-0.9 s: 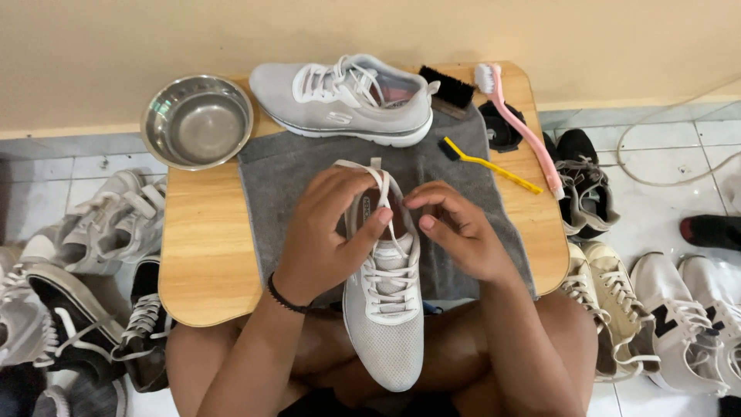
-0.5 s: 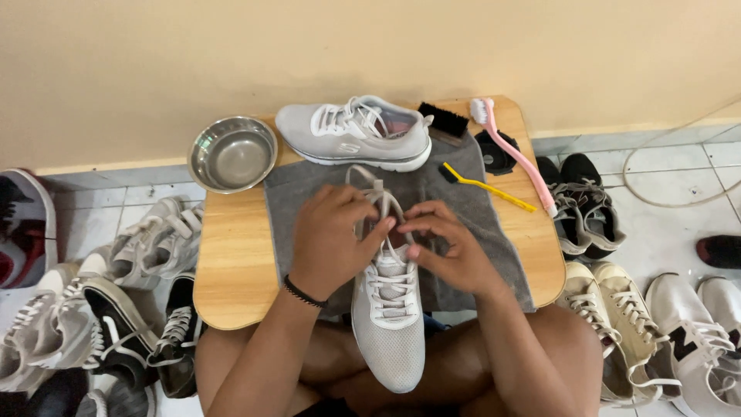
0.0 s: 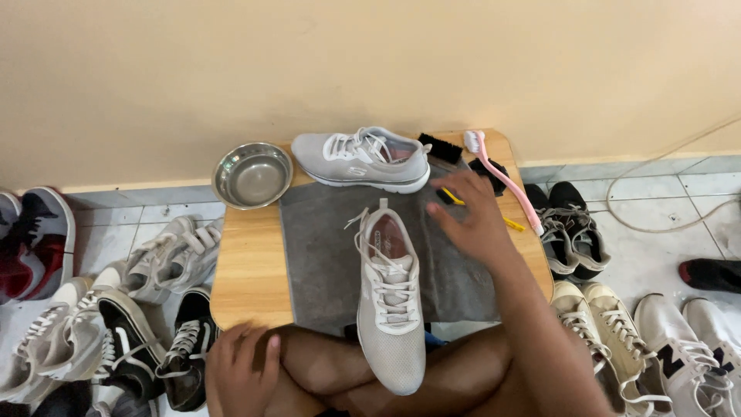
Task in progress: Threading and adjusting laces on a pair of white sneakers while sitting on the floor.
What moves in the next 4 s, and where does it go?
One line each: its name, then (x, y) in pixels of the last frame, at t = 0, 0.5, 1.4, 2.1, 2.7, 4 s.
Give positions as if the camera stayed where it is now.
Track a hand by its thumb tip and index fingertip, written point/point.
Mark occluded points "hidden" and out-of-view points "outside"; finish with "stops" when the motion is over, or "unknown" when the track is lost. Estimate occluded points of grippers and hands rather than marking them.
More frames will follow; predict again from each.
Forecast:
white and grey mesh sneaker: (390, 300) (379, 286) (339, 280) (359, 255) (367, 250) (391, 255)
white and grey mesh sneaker: (360, 161) (344, 150) (382, 354) (425, 322) (429, 309) (425, 314)
left hand: (276, 340)/(264, 326) (407, 354)/(387, 342) (278, 309)/(269, 285) (296, 269)/(292, 244) (312, 262)/(308, 240) (397, 332)/(377, 292)
right hand: (431, 210)/(433, 187) (407, 169)/(396, 145) (457, 343)/(444, 335) (461, 326)/(448, 314) (442, 328)/(439, 310) (430, 275)/(430, 274)

